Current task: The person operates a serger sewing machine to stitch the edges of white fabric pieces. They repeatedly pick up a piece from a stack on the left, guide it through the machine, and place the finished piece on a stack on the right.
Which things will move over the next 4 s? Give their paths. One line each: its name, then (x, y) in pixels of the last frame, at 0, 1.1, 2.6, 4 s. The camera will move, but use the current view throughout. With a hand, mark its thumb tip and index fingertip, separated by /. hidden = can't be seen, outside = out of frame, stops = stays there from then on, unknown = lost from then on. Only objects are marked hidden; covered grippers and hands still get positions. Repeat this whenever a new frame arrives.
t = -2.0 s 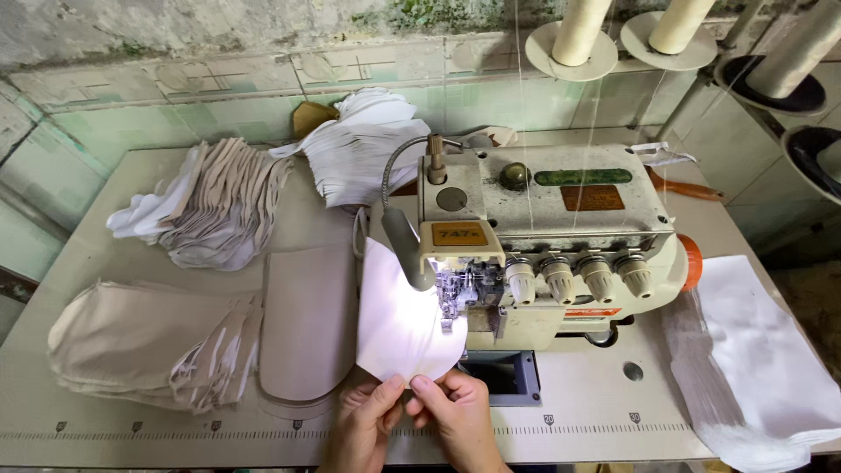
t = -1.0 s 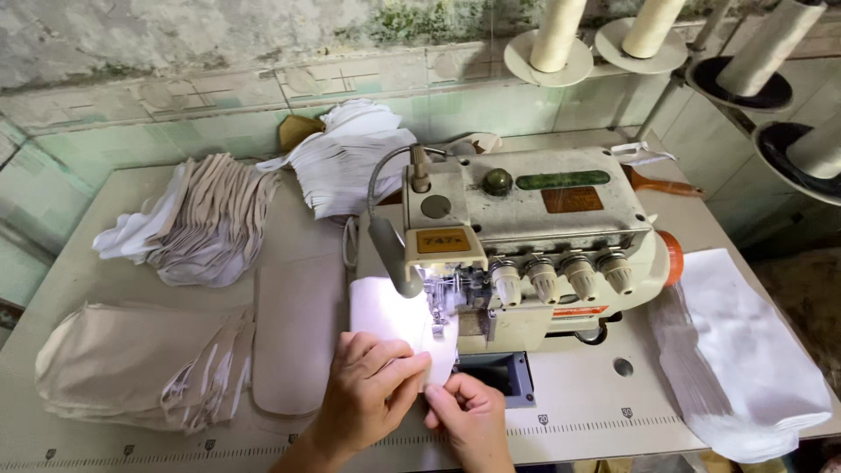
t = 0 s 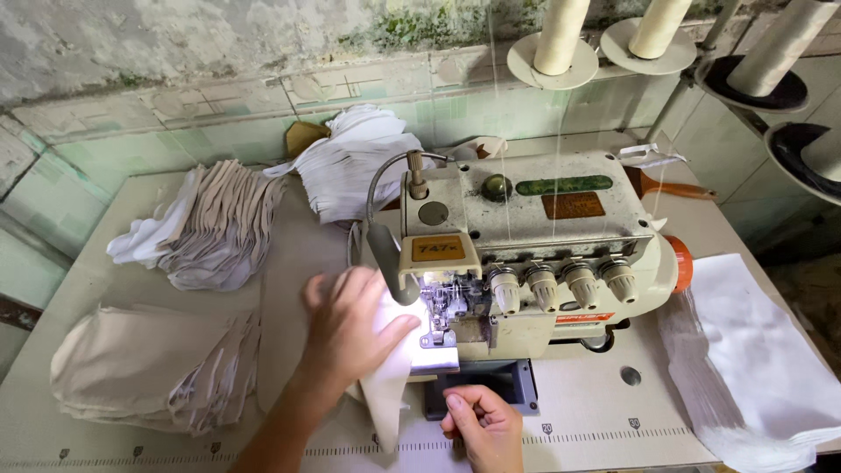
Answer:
beige fabric piece with white lining: (385, 352) (435, 382) (438, 437) (133, 367)
left hand: (417, 331)/(385, 304) (430, 374)/(421, 394) (443, 387)/(442, 390) unknown
right hand: (452, 403)/(447, 401) (452, 405)/(449, 417) (456, 406)/(458, 422) (736, 357)/(739, 357)

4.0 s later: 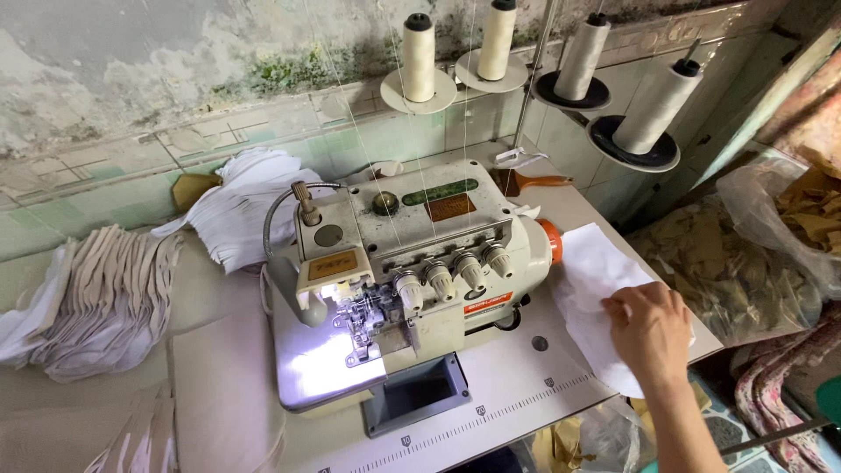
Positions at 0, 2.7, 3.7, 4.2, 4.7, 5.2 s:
beige fabric piece: (223, 394) (223, 415) (356, 420) (354, 419) (349, 412) (334, 407)
white fabric piece: (602, 282) (302, 465) (302, 465) (302, 465) (289, 456) hidden

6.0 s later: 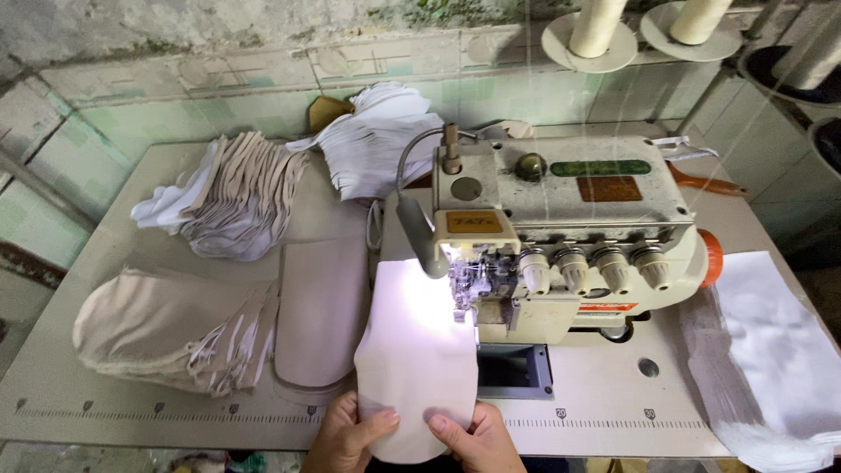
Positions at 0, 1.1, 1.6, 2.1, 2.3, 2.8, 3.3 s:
beige fabric piece: (418, 361) (416, 331) (414, 313) (417, 313) (417, 315) (415, 300) (393, 275)
left hand: (398, 423)/(412, 398) (383, 392)/(391, 388) (397, 380)/(402, 381) (419, 375)/(420, 378) (404, 391)/(399, 382) (450, 353)/(451, 348) (448, 319)/(446, 303)
right hand: (433, 426)/(417, 415) (420, 397)/(407, 389) (418, 381)/(409, 393) (425, 381)/(423, 395) (422, 384)/(423, 400) (453, 368)/(450, 392) (455, 382)/(449, 385)

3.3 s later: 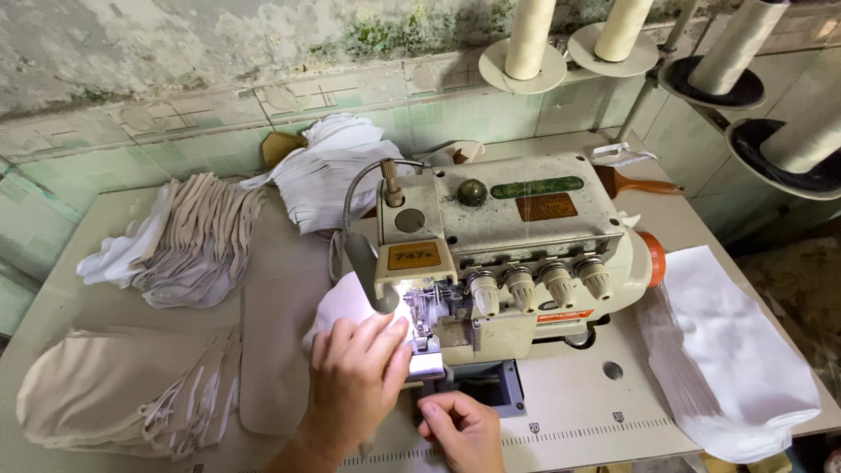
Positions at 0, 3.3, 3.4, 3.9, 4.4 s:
beige fabric piece: (352, 310) (105, 378) stops
white fabric piece with tag: (738, 334) (697, 289) (712, 298) (570, 403) (563, 430)
left hand: (408, 350)/(405, 334) (315, 465)/(319, 461) outside (530, 401)/(541, 374) (542, 392)/(557, 383)
right hand: (427, 411)/(422, 414) (701, 305)/(702, 322) (705, 307)/(713, 333) (519, 448)/(518, 449) (587, 420)/(604, 394)

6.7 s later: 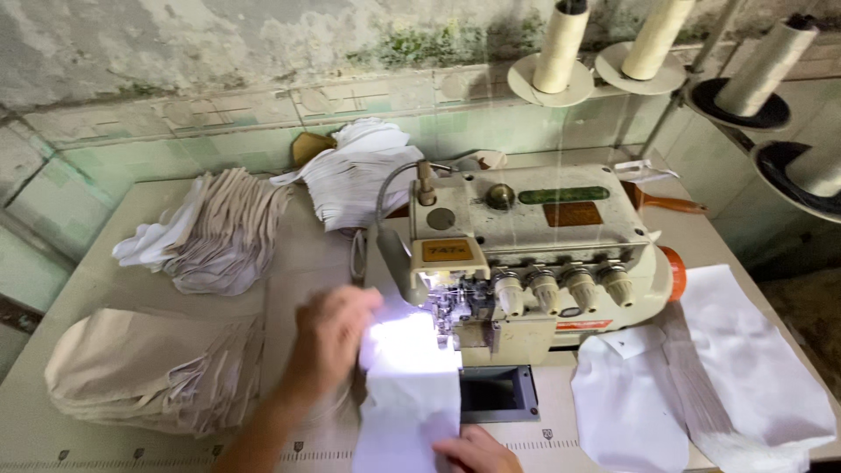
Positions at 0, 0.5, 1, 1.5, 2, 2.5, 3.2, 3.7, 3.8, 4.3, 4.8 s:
beige fabric piece: (289, 322) (313, 341) (306, 348) (386, 425) (411, 408) (412, 408) (408, 402) (405, 374) (405, 390) (413, 410) (414, 411)
left hand: (367, 322)/(375, 303) (317, 292)/(322, 288) (301, 284)/(308, 282) (418, 357)/(415, 360) (426, 347)/(412, 355) (428, 353)/(427, 360) (428, 340)/(425, 343) (368, 391)/(332, 341) (372, 427)/(334, 370) outside outside

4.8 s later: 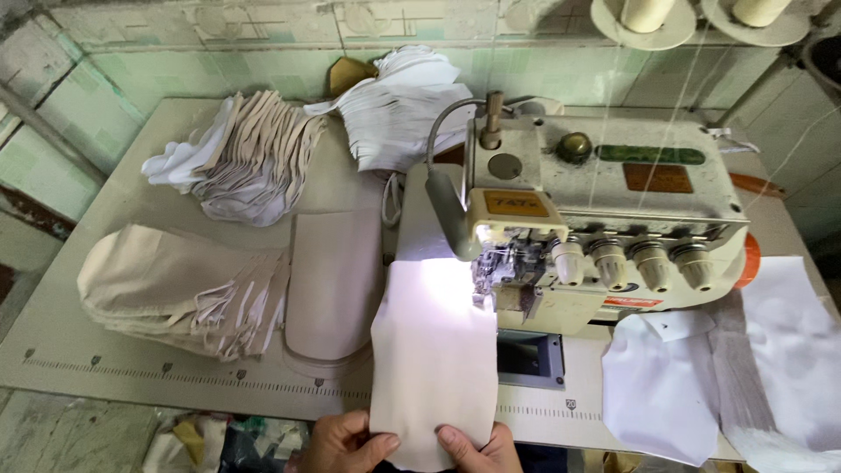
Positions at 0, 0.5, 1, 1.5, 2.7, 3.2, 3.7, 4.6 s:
beige fabric piece: (435, 361) (429, 320) (431, 299) (437, 295) (438, 277) (443, 345) (474, 357) (267, 278)
left hand: (395, 444)/(394, 448) (379, 386)/(370, 400) (392, 362)/(398, 361) (424, 353)/(433, 359) (472, 335)/(479, 325) (457, 273)/(439, 279) (483, 336)/(472, 335) (185, 237)/(189, 228)
right hand: (442, 436)/(440, 429) (434, 383)/(424, 382) (426, 364)/(416, 371) (442, 361)/(435, 370) (472, 352)/(463, 364) (469, 365)/(461, 364) (472, 369)/(471, 383) (481, 365)/(472, 363)

